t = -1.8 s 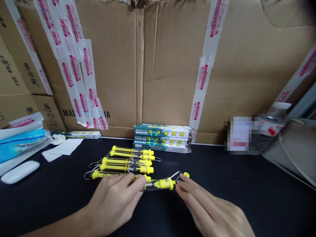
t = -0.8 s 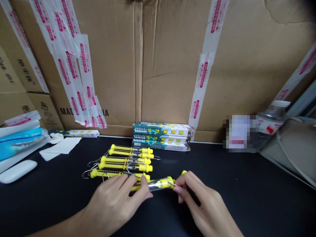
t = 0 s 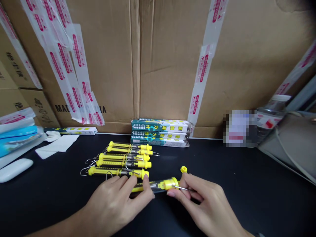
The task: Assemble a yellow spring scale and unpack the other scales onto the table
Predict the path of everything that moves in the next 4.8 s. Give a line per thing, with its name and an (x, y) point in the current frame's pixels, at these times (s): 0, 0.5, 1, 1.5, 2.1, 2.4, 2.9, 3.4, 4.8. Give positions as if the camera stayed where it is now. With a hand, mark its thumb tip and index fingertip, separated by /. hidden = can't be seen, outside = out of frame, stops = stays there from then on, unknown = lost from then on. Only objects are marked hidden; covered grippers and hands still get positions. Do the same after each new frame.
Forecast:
yellow spring scale with wire loop: (149, 186) (151, 186) (151, 186) (151, 183) (144, 179) (133, 196) (135, 190) stops
left hand: (139, 184)/(150, 183) (138, 184)/(151, 183) (138, 184)/(151, 183) (153, 190)/(147, 182) (142, 181)/(146, 175) (154, 190)/(159, 175) (157, 188)/(157, 180) (152, 190)/(156, 178) (150, 192)/(154, 183)
right hand: (170, 188)/(187, 202) (169, 185)/(199, 204) (170, 184)/(201, 202) (169, 182)/(191, 198) (178, 184)/(169, 188) (178, 199)/(166, 198) (175, 189)/(168, 194) (179, 189)/(171, 206) (180, 192)/(174, 209)

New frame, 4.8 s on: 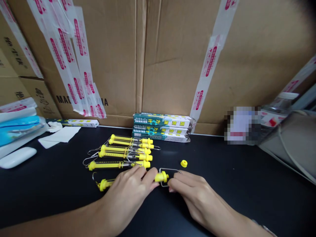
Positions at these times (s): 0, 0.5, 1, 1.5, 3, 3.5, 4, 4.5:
yellow spring scale with wire loop: (135, 181) (135, 183) (135, 181) (134, 181) (134, 185) (134, 188) stops
left hand: (150, 183)/(155, 175) (152, 185)/(155, 177) (154, 176)/(157, 168) (153, 179)/(159, 174) (176, 215)/(157, 194) (178, 216)/(156, 194) (175, 218)/(154, 198) (177, 220)/(153, 198)
right hand: (180, 182)/(173, 198) (181, 186)/(173, 200) (169, 186)/(166, 190) (177, 180)/(170, 180) (173, 193)/(170, 198) (174, 198)/(167, 195) (173, 196)/(178, 210) (173, 198)/(178, 212)

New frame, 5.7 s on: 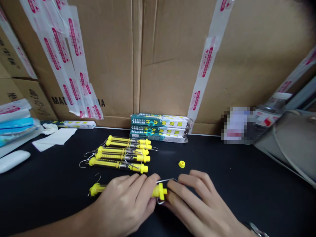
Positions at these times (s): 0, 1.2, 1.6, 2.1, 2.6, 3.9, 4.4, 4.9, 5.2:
yellow spring scale with wire loop: (130, 191) (129, 199) (130, 203) (132, 202) (130, 205) (134, 197) (137, 209) (135, 203) (136, 206)
left hand: (154, 193)/(159, 179) (148, 197)/(147, 195) (145, 208)/(149, 205) (145, 204)/(154, 202) (145, 204)/(152, 200) (161, 190)/(156, 192) (168, 173)/(161, 196) (169, 168)/(158, 191) (167, 165)/(157, 192)
right hand: (173, 201)/(165, 200) (162, 197)/(184, 208) (164, 197)/(185, 209) (162, 194)/(190, 203) (162, 196)/(186, 204) (176, 178)/(168, 164) (168, 191)/(161, 188) (163, 192)/(161, 191) (157, 192)/(168, 199)

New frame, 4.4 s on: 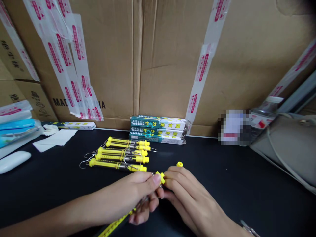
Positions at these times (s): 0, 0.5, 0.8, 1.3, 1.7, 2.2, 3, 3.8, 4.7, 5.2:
yellow spring scale with wire loop: (136, 207) (134, 202) (135, 204) (139, 203) (138, 204) (135, 202) (136, 205) (138, 206) (132, 182) (128, 191)
left hand: (166, 172)/(159, 195) (166, 168)/(156, 191) (165, 165)/(155, 191) (166, 165)/(157, 195) (167, 164)/(156, 196) (164, 166)/(160, 192) (163, 160)/(156, 194) (162, 162)/(157, 193) (159, 184)/(154, 187) (161, 192)/(152, 192)
right hand: (166, 190)/(159, 187) (161, 191)/(160, 190) (155, 191)/(165, 198) (155, 181)/(184, 193) (154, 182)/(184, 194) (157, 182)/(178, 193) (156, 182)/(180, 191) (164, 178)/(184, 189) (178, 192)/(169, 180) (170, 183)/(167, 186)

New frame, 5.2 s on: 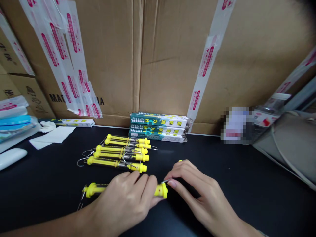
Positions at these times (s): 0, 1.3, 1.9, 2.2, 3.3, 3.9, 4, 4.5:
yellow spring scale with wire loop: (127, 190) (130, 198) (134, 199) (133, 200) (126, 202) (137, 185) (137, 186) (126, 203)
left hand: (162, 192)/(152, 191) (149, 196)/(150, 202) (152, 206)/(147, 210) (152, 211)/(148, 206) (142, 203)/(144, 205) (158, 186)/(151, 194) (163, 182)/(146, 199) (164, 162)/(150, 190)
right hand: (171, 182)/(168, 186) (158, 222)/(194, 211) (158, 224)/(198, 211) (159, 222)/(193, 212) (154, 217)/(181, 212) (164, 195)/(163, 178) (164, 191)/(162, 180) (166, 189)/(159, 193)

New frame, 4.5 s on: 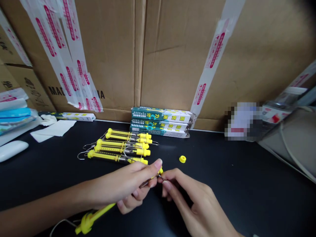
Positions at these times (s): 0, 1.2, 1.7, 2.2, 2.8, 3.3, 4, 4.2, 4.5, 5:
yellow spring scale with wire loop: (126, 197) (137, 192) (120, 190) (118, 196) (119, 196) (119, 196) (120, 194) (121, 195) (120, 198) (119, 201)
left hand: (165, 157)/(150, 185) (162, 188)/(153, 199) (137, 184)/(143, 190) (133, 187)/(144, 188) (136, 189)/(145, 185) (138, 187)/(148, 196) (137, 188)/(148, 198) (138, 190)/(148, 200) (143, 192)/(147, 202) (147, 194)/(146, 201)
right hand: (167, 184)/(159, 188) (173, 196)/(167, 190) (160, 197)/(162, 189) (204, 131)/(216, 123) (206, 134)/(206, 131) (161, 201)/(163, 184) (165, 195)/(170, 209) (162, 197)/(173, 215) (159, 199)/(183, 217) (158, 204)/(185, 219)

